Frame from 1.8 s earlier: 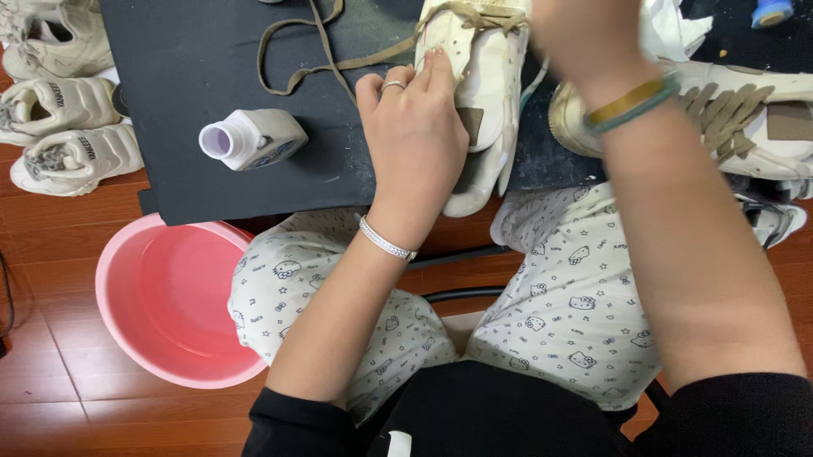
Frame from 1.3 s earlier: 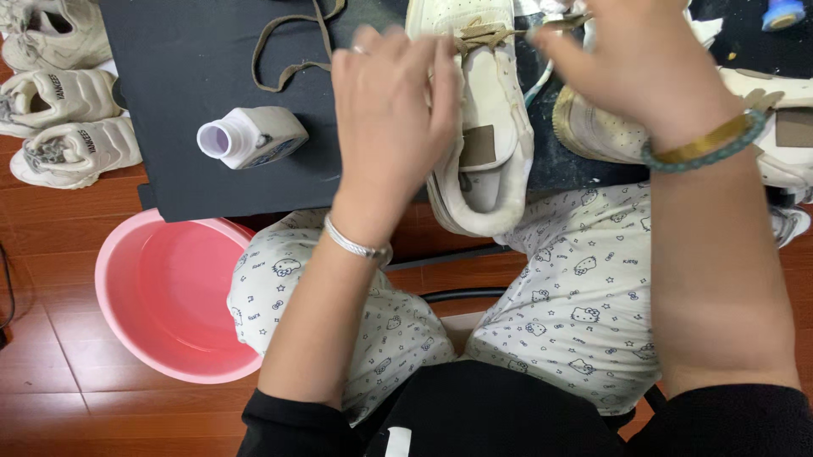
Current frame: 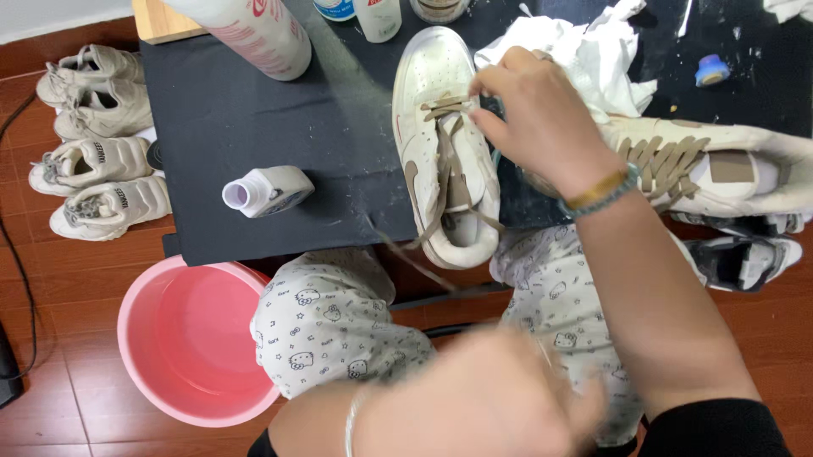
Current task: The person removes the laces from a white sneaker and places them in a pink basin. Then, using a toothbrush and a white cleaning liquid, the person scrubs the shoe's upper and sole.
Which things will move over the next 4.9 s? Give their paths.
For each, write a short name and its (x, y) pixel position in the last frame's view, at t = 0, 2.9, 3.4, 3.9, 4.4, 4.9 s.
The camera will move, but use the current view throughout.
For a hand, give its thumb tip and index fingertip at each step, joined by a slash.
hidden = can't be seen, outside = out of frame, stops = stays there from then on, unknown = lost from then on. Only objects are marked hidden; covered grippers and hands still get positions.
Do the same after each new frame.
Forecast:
brown shoelace: (447, 165) hidden hidden (450, 143) (453, 131) (457, 116)
left hand: (539, 418)/(564, 381) (439, 166)/(425, 176) (441, 169)/(425, 177) (443, 164)/(425, 175) (445, 164)/(431, 174) (446, 167)/(431, 177)

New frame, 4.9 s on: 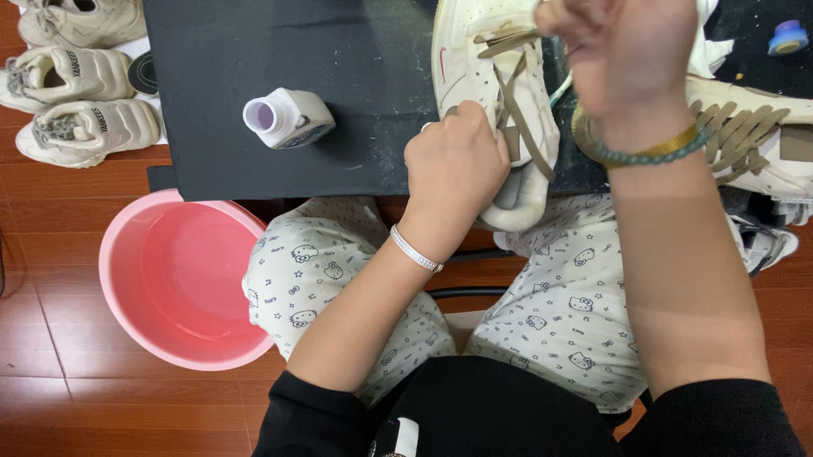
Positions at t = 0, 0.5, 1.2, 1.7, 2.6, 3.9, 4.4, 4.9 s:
white sneaker with brown swoosh: (495, 91) (489, 99) (491, 96) (496, 98) (491, 98) (500, 104) (502, 103) (491, 107)
brown shoelace: (511, 70) (499, 36) (495, 65) (510, 68) (504, 58) (510, 61) (514, 56) (500, 65)
left hand: (491, 128)/(473, 138) (492, 127)/(473, 137) (486, 125)/(467, 137) (488, 128)/(465, 136) (488, 132)/(458, 141) (496, 42)/(520, 5) (484, 48)/(503, 16) (460, 40)/(459, 42)
right hand: outside/(603, 35) (506, 52)/(514, 29) (554, 51)/(524, 63) (540, 57)/(536, 65) (632, 12)/(615, 39) (516, 93)/(549, 34) (538, 77)/(562, 48) (537, 79)/(565, 49)

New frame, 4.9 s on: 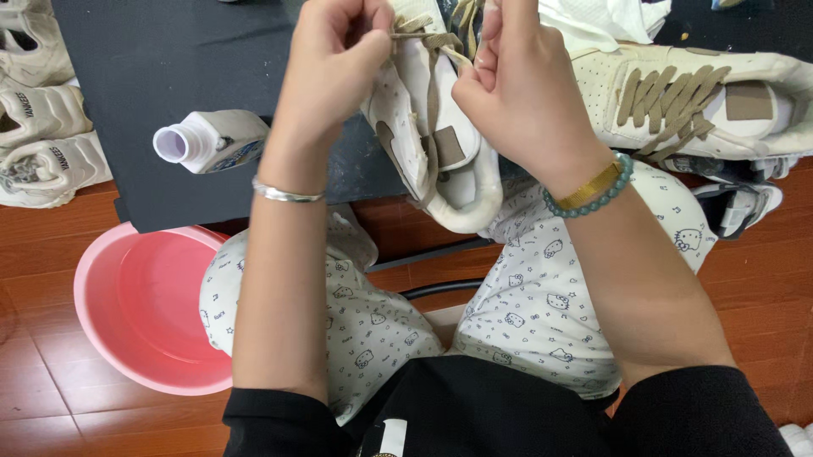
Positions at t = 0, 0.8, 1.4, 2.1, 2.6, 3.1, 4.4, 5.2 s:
white sneaker with brown swoosh: (429, 102) (437, 100) (437, 85) (443, 85) (448, 86) (432, 88) stops
brown shoelace: (432, 57) (437, 63) (434, 52) (424, 60) (432, 67) (441, 74) (399, 28) (424, 90)
left hand: (387, 36)/(386, 39) (414, 40)/(399, 42) (296, 46)/(322, 73) (353, 38)/(378, 64) unknown
right hand: (473, 67)/(491, 34) (475, 55)/(493, 37) (488, 45)/(498, 30) (495, 47)/(501, 33) (479, 57)/(486, 29) (500, 48)/(502, 27) (482, 43)/(490, 17) (479, 41)/(484, 14)

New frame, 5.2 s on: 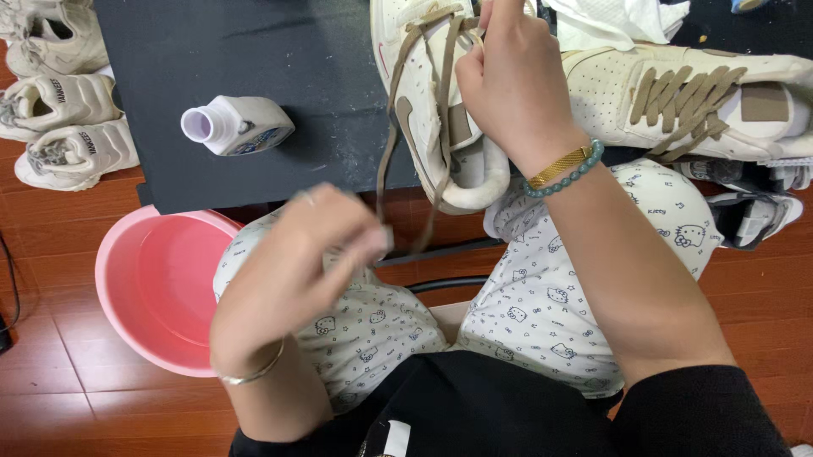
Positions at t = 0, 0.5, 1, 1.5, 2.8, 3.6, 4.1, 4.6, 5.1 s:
white sneaker with brown swoosh: (434, 84) (452, 88) (452, 96) (418, 83) (433, 74) (436, 91) (433, 91) (441, 95) (436, 104)
brown shoelace: (426, 89) (459, 38) (425, 135) (410, 56) (418, 18) (439, 64) (424, 98) hidden (500, 124)
left hand: (386, 244)/(372, 250) (449, 40)/(432, 29) (427, 55)/(428, 73) (490, 191)/(471, 160) (514, 153)/(463, 85) (514, 150)/(465, 93) (514, 144)/(472, 91) (516, 152)/(468, 102) (506, 157)/(475, 136)
right hand: (485, 44)/(489, 18) (483, 46)/(498, 6) (471, 64)/(489, 29) (440, 50)/(444, 30) outside (475, 100)/outside (443, 46)/(410, 65) unknown

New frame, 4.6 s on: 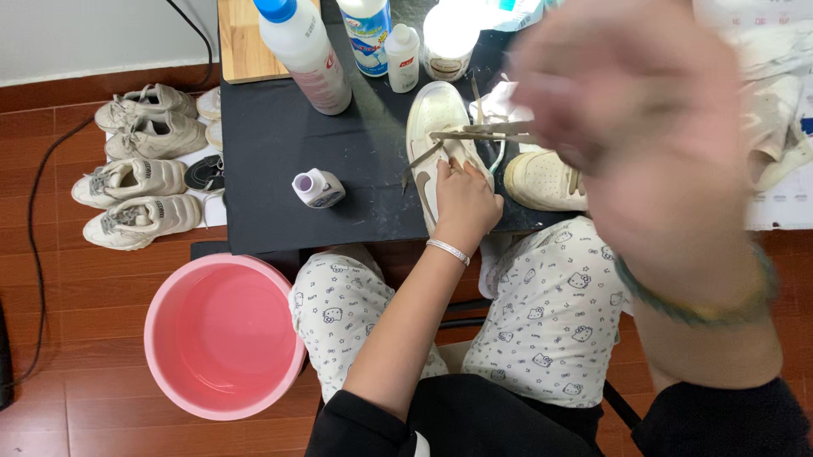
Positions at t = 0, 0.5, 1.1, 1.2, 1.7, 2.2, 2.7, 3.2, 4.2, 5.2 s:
white sneaker with brown swoosh: (445, 159) (441, 165) (440, 177) (446, 179) (448, 179) (446, 178) (446, 178) (446, 178) (446, 178) (446, 153)
brown shoelace: (476, 133) (483, 166) (466, 146) (491, 137) (737, 143) (500, 246) (444, 255) (236, 332) (255, 309) (253, 326)
left hand: (495, 195)/(461, 165) (489, 199)/(467, 188) (499, 198)/(483, 177) (494, 203)/(472, 182) (500, 216)/(475, 183) (414, 246)/(509, 213) (384, 260)/(408, 256) (150, 343)/(179, 355) (218, 331)/(234, 330) (492, 235)/(479, 218)
right hand: (580, 87)/(552, 114) (497, 218)/(526, 198) (477, 117)/(472, 135) (502, 109)/(495, 112) outside/(803, 200) (527, 282)/(494, 271) (418, 308)/(399, 285) (271, 352)/(234, 330) (271, 329)/(245, 310) (506, 195)/(513, 193)

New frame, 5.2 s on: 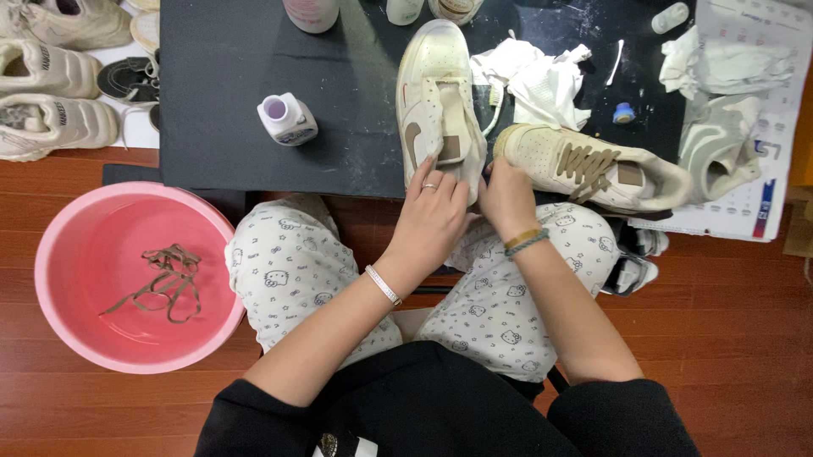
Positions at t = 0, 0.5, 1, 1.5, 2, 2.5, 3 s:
white sneaker with brown swoosh: (438, 114) (447, 127) (450, 122) (445, 119) (448, 120) (452, 127) (452, 127)
white and teal toothbrush: (490, 127) (507, 151) (520, 117) (491, 135) (481, 139) (518, 145) (479, 166)
small open white bottle: (288, 121) (288, 121) (288, 121) (288, 121) (288, 121) (288, 121) (328, 82)
left hand: (468, 215)/(460, 195) (409, 223)/(422, 201) (417, 216)/(421, 207) (418, 218)/(424, 212) (414, 222)/(422, 211) (350, 166)/(304, 139) (331, 103)/(322, 63)
right hand: (483, 172)/(490, 171) (506, 175)/(518, 172) (518, 151)/(522, 126) (502, 173)/(497, 145) (504, 177)/(495, 153) (525, 187)/(523, 159) (503, 213)/(505, 184)

